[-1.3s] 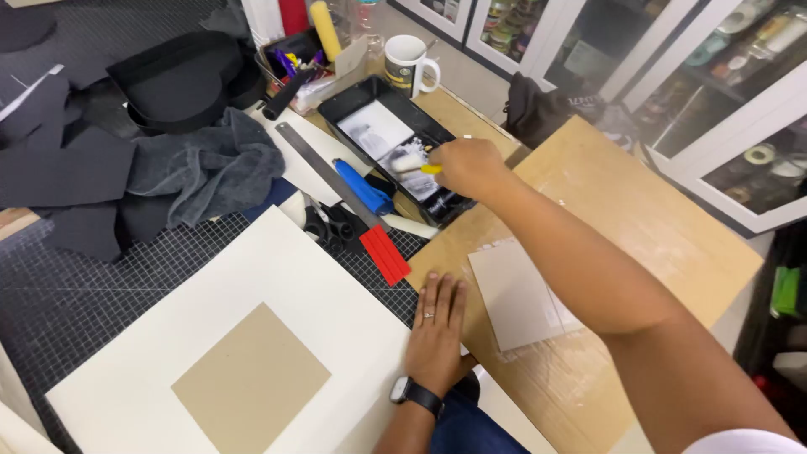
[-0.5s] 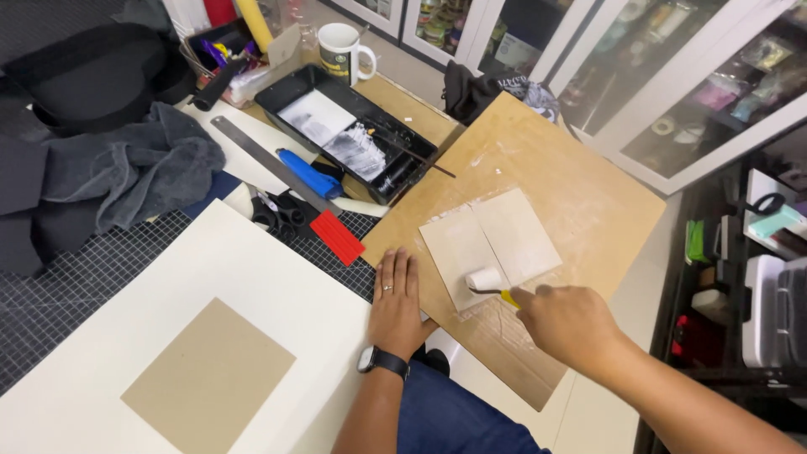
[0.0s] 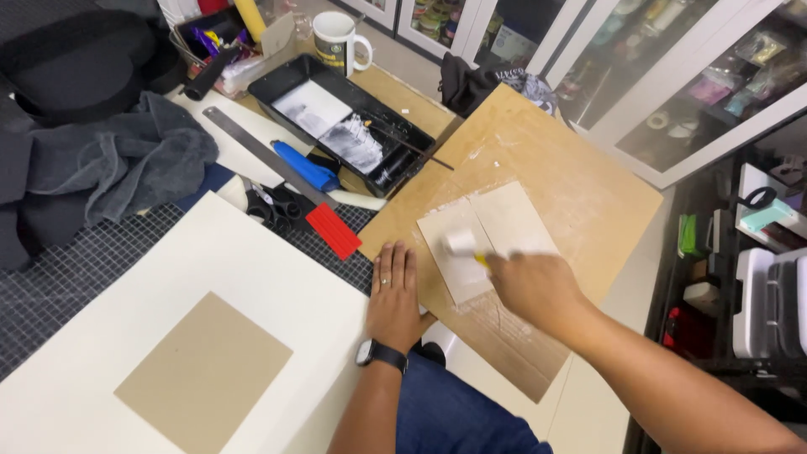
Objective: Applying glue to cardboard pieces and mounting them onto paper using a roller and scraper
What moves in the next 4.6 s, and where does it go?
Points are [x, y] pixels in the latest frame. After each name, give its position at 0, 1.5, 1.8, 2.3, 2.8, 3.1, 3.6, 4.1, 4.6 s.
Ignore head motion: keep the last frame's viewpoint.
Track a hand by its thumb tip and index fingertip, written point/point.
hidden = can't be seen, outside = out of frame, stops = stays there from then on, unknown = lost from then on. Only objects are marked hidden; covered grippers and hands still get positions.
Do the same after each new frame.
small glue roller with yellow handle: [477, 255] [476, 294] [458, 256] [470, 282] [479, 304] [445, 229] [495, 276] [506, 275] [514, 245]
right hand: [495, 278]/[495, 268] [519, 316]/[503, 307] [483, 284]/[473, 269] [504, 310]/[487, 291] [524, 329]/[499, 308] [471, 254]/[459, 241] [517, 298]/[509, 286] [528, 288]/[527, 284] [535, 258]/[538, 255]

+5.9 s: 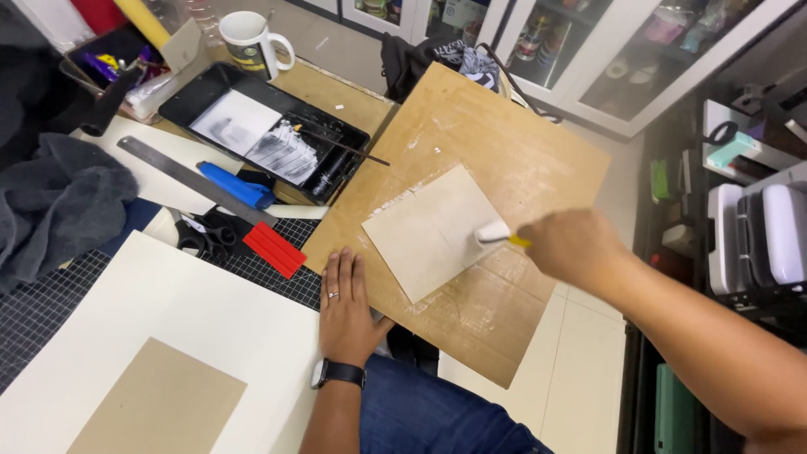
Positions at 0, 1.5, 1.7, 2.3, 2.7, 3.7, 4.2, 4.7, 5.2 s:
small glue roller with yellow handle: [511, 238] [459, 270] [469, 263] [502, 234] [489, 221] [433, 217] [432, 184] [387, 206] [446, 171]
right hand: [532, 253]/[533, 245] [490, 261]/[472, 264] [508, 255]/[481, 255] [542, 229]/[514, 228] [525, 212]/[501, 211] [471, 207]/[443, 204] [467, 174]/[451, 167] [421, 196]/[397, 193] [484, 154]/[454, 155]

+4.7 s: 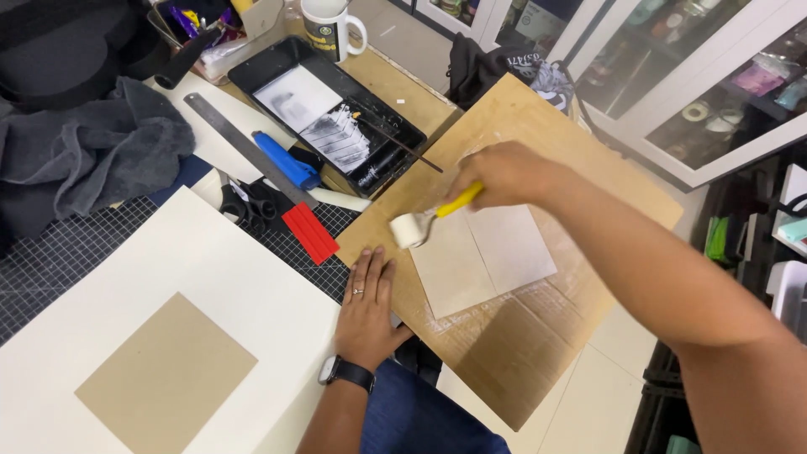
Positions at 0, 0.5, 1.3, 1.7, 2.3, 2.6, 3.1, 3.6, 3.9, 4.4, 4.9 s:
small glue roller with yellow handle: [435, 214] [503, 191] [568, 279] [442, 236] [409, 186] [354, 153] [358, 159] stops
small rectangular cardboard piece: [450, 264] [450, 264] [450, 264] [450, 264] [450, 264] [450, 264] [449, 259] [441, 254] [441, 251] [434, 257] [399, 313]
left hand: [413, 319]/[392, 262] [416, 321]/[395, 262] [419, 324]/[395, 261] [416, 322]/[391, 264] [416, 327]/[391, 268] [409, 334]/[393, 268] [454, 299]/[405, 266] [413, 271]/[388, 258] [416, 270]/[396, 256] [414, 270]/[386, 254] [342, 367]/[317, 331]
right hand: [472, 210]/[448, 202] [549, 181]/[516, 175] [589, 311]/[583, 281] [460, 264]/[452, 242] [430, 217]/[424, 190] [364, 175]/[366, 152] [620, 250]/[660, 238] [626, 257]/[665, 246] [617, 262]/[655, 247] [618, 266]/[654, 243] [452, 316]/[408, 320]

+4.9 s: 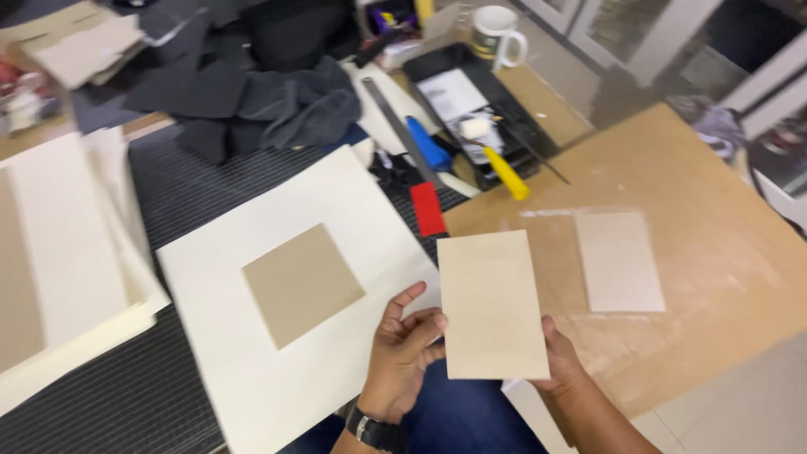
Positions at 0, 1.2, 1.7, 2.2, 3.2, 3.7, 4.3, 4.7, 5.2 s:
small rectangular cardboard piece: [492, 304] [376, 244] stops
left hand: [441, 319]/[424, 287] [312, 252]/[315, 235] [313, 252]/[318, 234] [318, 251]/[324, 235] [321, 252]/[325, 236] [319, 252]/[324, 237] [316, 251]/[324, 236] [327, 244]/[319, 227] [338, 247]/[319, 224]
right hand: [546, 320]/[498, 313] [337, 264]/[355, 222] [338, 263]/[356, 225] [335, 264]/[356, 226] [333, 264]/[357, 228] [338, 263]/[352, 227] [341, 264]/[351, 227] [341, 265]/[351, 231] [351, 262]/[353, 231]

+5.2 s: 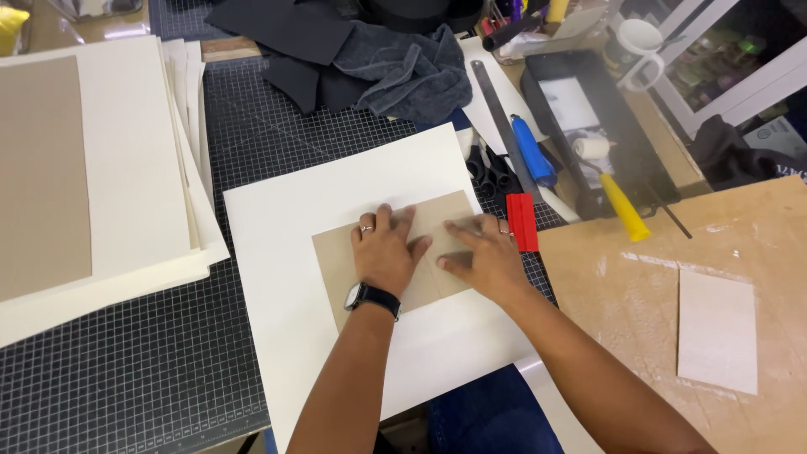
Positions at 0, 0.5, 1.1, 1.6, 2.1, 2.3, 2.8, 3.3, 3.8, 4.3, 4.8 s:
small rectangular cardboard piece: [449, 243] [453, 243] [453, 243] [453, 243] [453, 243] [453, 243] [473, 338] [358, 407] hidden hidden hidden
small rectangular cardboard piece: [718, 329] [718, 329] [718, 329] [718, 329] [718, 329] [718, 329] [718, 329] [718, 329] [718, 329] [714, 331] [742, 339]
large white paper sheet with a cardboard square: [375, 272] [375, 272] [375, 272] [375, 272] [375, 272] [382, 275] [386, 336] [347, 315] [332, 269] [351, 246] [351, 246]
left hand: [428, 241]/[409, 211] [446, 286]/[408, 217] [448, 291]/[425, 224] [443, 297]/[421, 223] [442, 295]/[432, 282] [436, 447]/[434, 437] outside [229, 277]/[216, 273] [282, 176]/[292, 154] [683, 368]/[659, 305] [769, 377]/[662, 299]
right hand: [442, 262]/[447, 227] [476, 245]/[481, 214] [471, 265]/[465, 223] [492, 280]/[465, 203] [477, 276]/[445, 205] [425, 243]/[421, 195] [448, 322]/[458, 290] [407, 429]/[415, 376] [575, 385]/[568, 356] [776, 366]/[769, 347] outside/[774, 352]

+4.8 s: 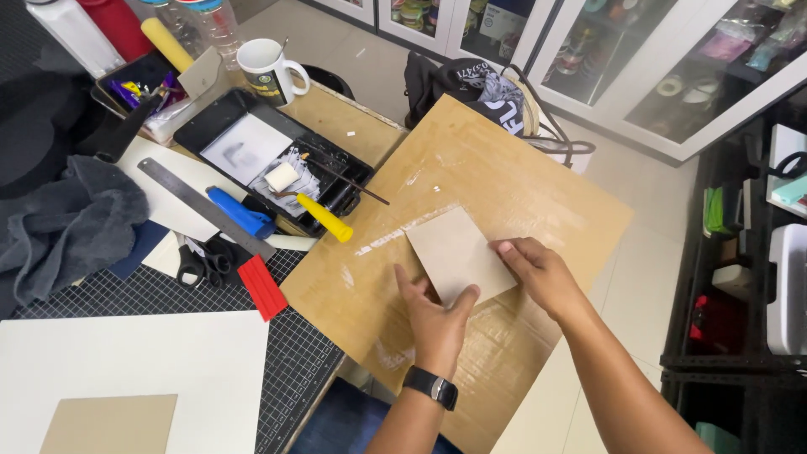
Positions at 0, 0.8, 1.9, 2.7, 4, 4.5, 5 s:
small rectangular cardboard piece: [460, 259] [421, 263] [251, 415] [248, 347] [186, 392] stops
large white paper sheet with a cardboard square: [120, 414] [120, 414] [120, 414] outside outside outside outside
left hand: [473, 287]/[394, 269] [466, 287]/[381, 253] outside/[209, 396] [178, 431]/[137, 391] [143, 450]/[115, 434] [149, 449]/[126, 428] [151, 448]/[128, 428]
right hand: [504, 244]/[490, 248] [478, 271]/[453, 264] [374, 395]/[366, 339] [231, 360]/[232, 312] [158, 448]/[154, 378] [149, 450]/[144, 380] [146, 453]/[142, 382]

